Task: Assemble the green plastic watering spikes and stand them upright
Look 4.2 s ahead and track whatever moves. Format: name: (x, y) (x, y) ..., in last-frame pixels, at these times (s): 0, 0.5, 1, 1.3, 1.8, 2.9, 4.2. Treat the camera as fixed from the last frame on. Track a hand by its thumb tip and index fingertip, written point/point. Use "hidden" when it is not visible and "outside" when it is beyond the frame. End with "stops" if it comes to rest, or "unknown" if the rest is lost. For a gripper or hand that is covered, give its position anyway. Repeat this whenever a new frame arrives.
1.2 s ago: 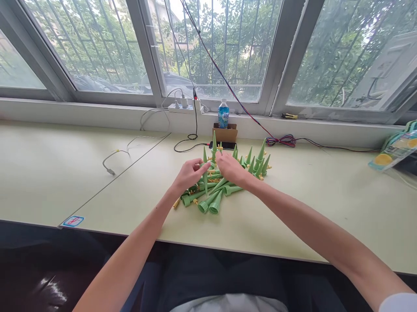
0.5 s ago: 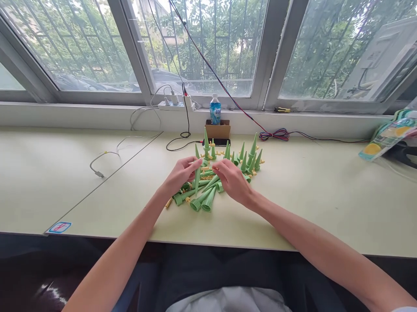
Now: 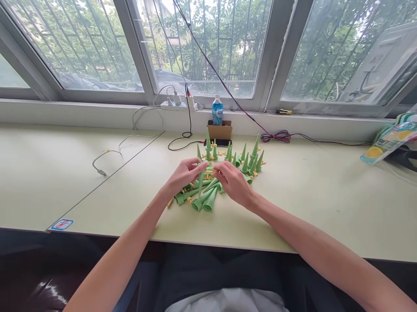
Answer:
left hand: (210, 167)/(201, 172) (212, 167)/(203, 175) (212, 167)/(204, 172) (213, 169)/(204, 174) (214, 171)/(205, 175) (213, 168)/(204, 174) (215, 180)/(206, 175)
right hand: (215, 174)/(213, 174) (215, 174)/(214, 176) (216, 174)/(214, 176) (216, 173)/(220, 182) (216, 173)/(219, 181) (215, 175)/(215, 177) (217, 173)/(220, 181)

